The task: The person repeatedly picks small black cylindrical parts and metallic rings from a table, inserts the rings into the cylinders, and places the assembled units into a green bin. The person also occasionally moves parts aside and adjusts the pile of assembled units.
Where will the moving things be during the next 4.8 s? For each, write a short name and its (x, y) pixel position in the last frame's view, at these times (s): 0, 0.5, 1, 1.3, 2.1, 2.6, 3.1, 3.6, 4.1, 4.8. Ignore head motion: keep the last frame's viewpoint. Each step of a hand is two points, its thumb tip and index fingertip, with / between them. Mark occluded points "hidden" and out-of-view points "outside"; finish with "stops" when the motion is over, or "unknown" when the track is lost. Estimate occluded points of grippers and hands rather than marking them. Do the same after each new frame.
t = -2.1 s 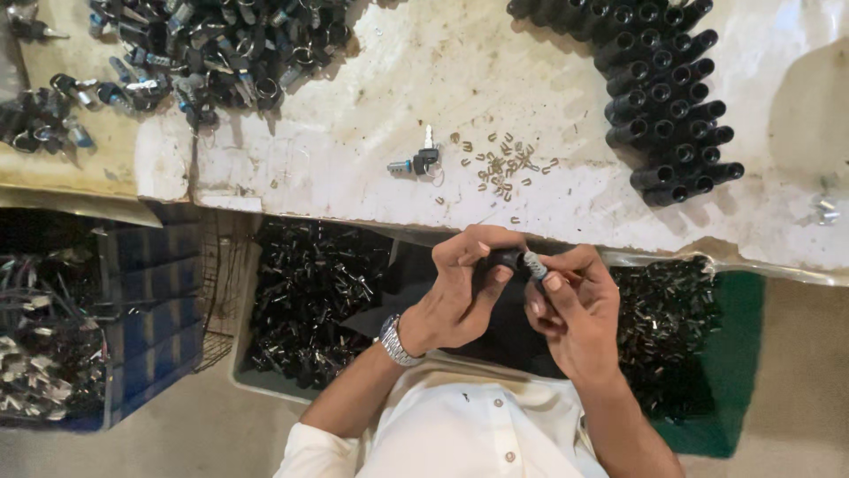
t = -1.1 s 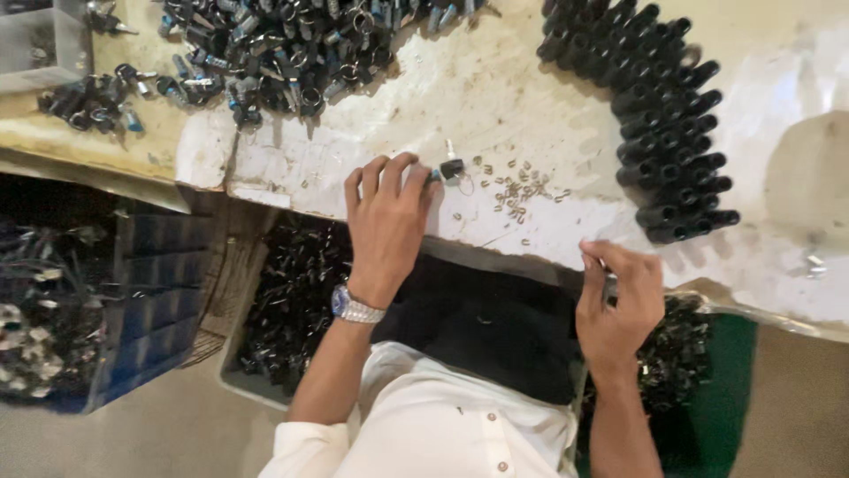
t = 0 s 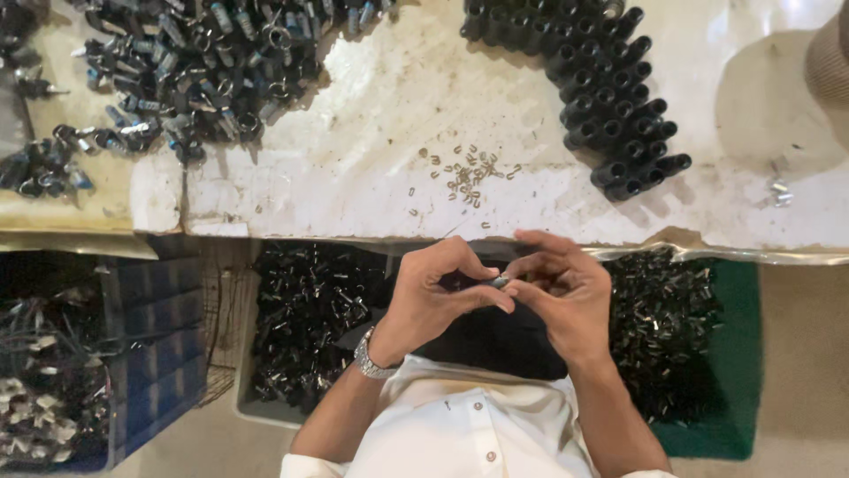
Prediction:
lock core with key: (497, 281) (548, 244) (528, 230) (538, 236) (558, 253) (505, 278) hidden hidden hidden hidden
lock core with key: hidden hidden hidden hidden hidden hidden hidden (343, 119) (367, 116) (519, 244)
left hand: (503, 302)/(482, 280) (535, 263)/(536, 240) (519, 246)/(515, 220) (514, 250)/(516, 231) (485, 222)/(511, 186) (491, 288)/(521, 237) (301, 275)/(307, 247) (325, 140)/(345, 111) (375, 114)/(360, 107) (497, 263)/(510, 240)
right hand: (511, 289)/(521, 247) (556, 245)/(550, 237) (544, 235)/(537, 217) (547, 238)/(540, 227) (575, 266)/(565, 249) (511, 268)/(539, 256) (501, 216)/(504, 175) (551, 230)/(555, 222) (533, 232)/(536, 217) (527, 252)/(541, 234)

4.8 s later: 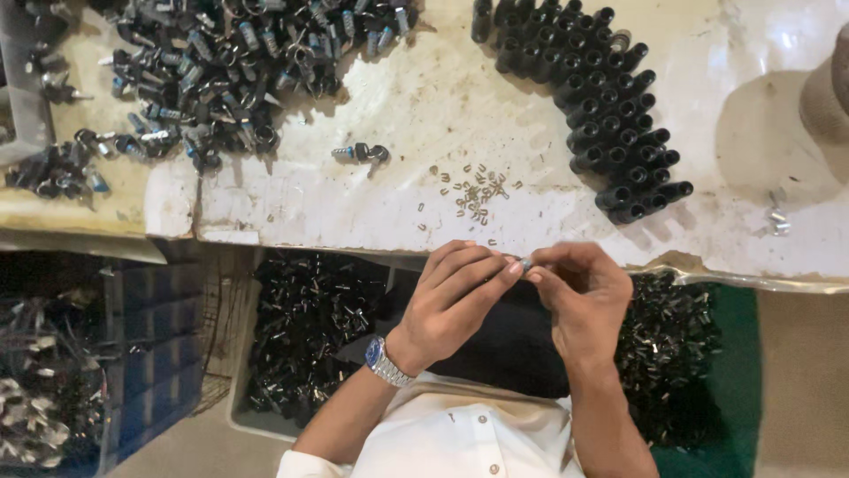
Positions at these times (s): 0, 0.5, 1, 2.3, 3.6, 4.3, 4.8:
lock core with key: (525, 264) (604, 278) (546, 264) hidden hidden hidden hidden
black cylindrical housing: (482, 20) outside (509, 244) hidden hidden hidden hidden
lock core with key: (358, 154) (358, 154) (358, 154) (359, 162) (516, 279) (606, 282) (505, 279)
black cylindrical housing: hidden hidden hidden hidden hidden (474, 52) (483, 271)
left hand: (504, 282)/(518, 260) (491, 29)/outside (485, 257)/(522, 222) (361, 178)/(354, 155) (504, 286)/(513, 274) (519, 51)/(511, 17) (481, 281)/(503, 240)
right hand: (531, 272)/(546, 255) (619, 263)/(598, 253) (561, 280)/(553, 267) (571, 256)/(571, 250) (530, 286)/(540, 281) (607, 284)/(598, 268) (528, 299)/(526, 280)

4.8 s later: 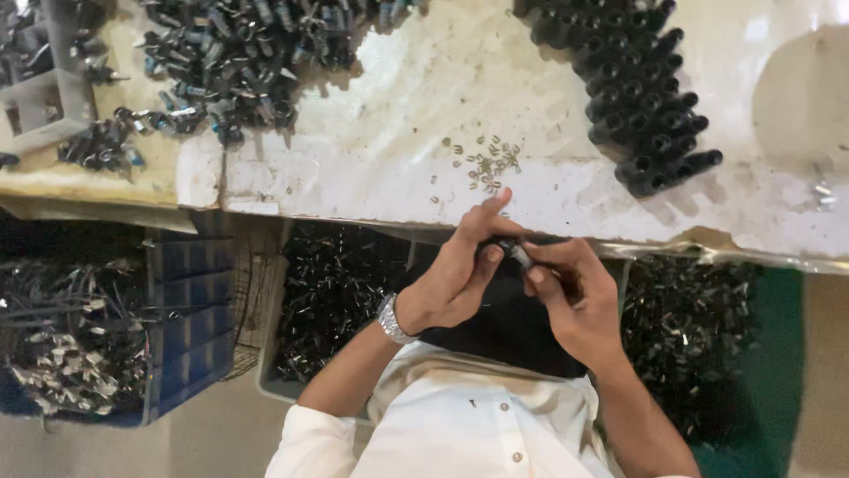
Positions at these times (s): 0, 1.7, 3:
lock core with key: hidden (370, 118) (355, 134)
left hand: (495, 256)/(519, 213) (362, 108)/(348, 91) (363, 140)/(356, 119)

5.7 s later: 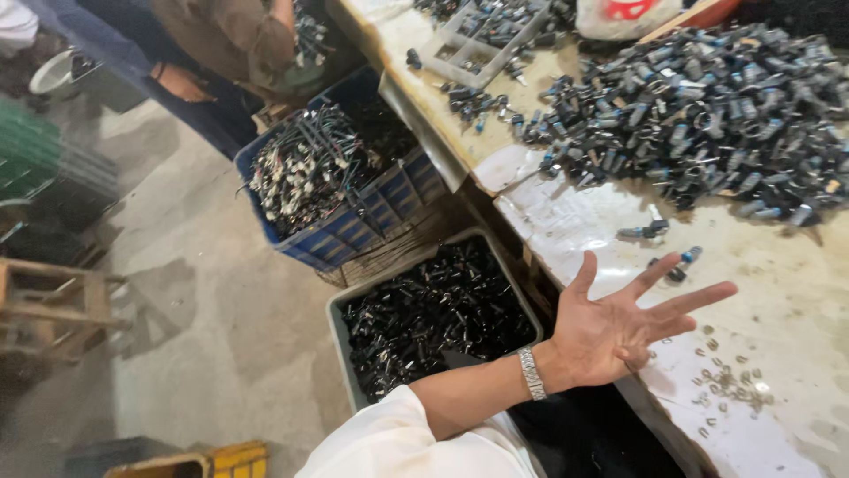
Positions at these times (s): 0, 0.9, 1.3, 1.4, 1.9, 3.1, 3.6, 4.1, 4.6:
black cylindrical housing: outside outside outside outside (720, 405) hidden hidden hidden hidden
lock core with key: (681, 264) (681, 264) (681, 264) (681, 264) (681, 264) (681, 264) (691, 281) (698, 379) (735, 458)
left hand: (581, 254)/(665, 264) outside outside outside (752, 432)/(801, 432) (521, 308)/(545, 301) (688, 285)/(686, 268) (687, 391)/(703, 373) (694, 443)/(750, 443)
right hand: (794, 456)/(807, 435) outside outside outside outside (748, 468)/(749, 458) (729, 434)/(769, 421) outside/(778, 474) outside/(754, 477)

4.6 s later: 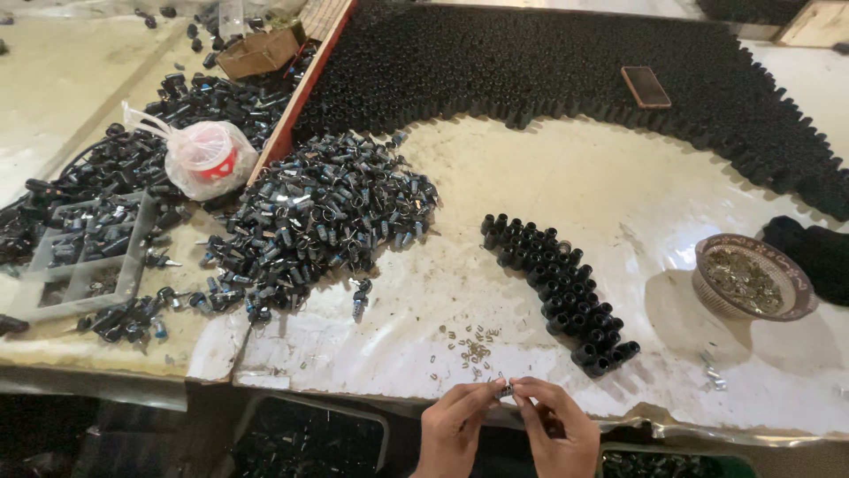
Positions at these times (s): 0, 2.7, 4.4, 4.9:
left hand: (488, 405)/(500, 377) (473, 393)/(477, 377) (484, 394)/(494, 380) (473, 407)/(473, 360)

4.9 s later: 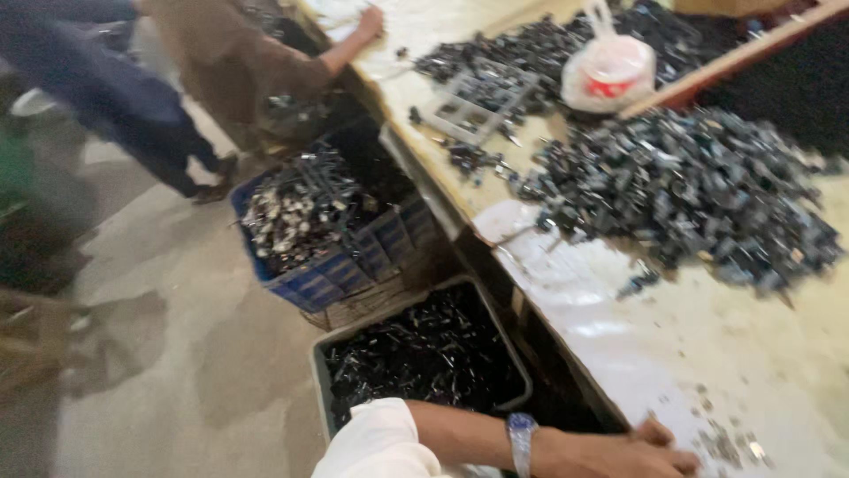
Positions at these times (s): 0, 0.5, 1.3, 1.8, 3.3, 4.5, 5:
black cylindrical housing: hidden (638, 458) (682, 436) (709, 422) (709, 422) outside (692, 403)
black cylindrical housing: hidden hidden outside outside (499, 359) hidden hidden
left hand: outside/(730, 476) (640, 476)/(678, 415) (768, 432)/(798, 431) outside (518, 361)/(536, 351) outside (659, 374)/(661, 344)

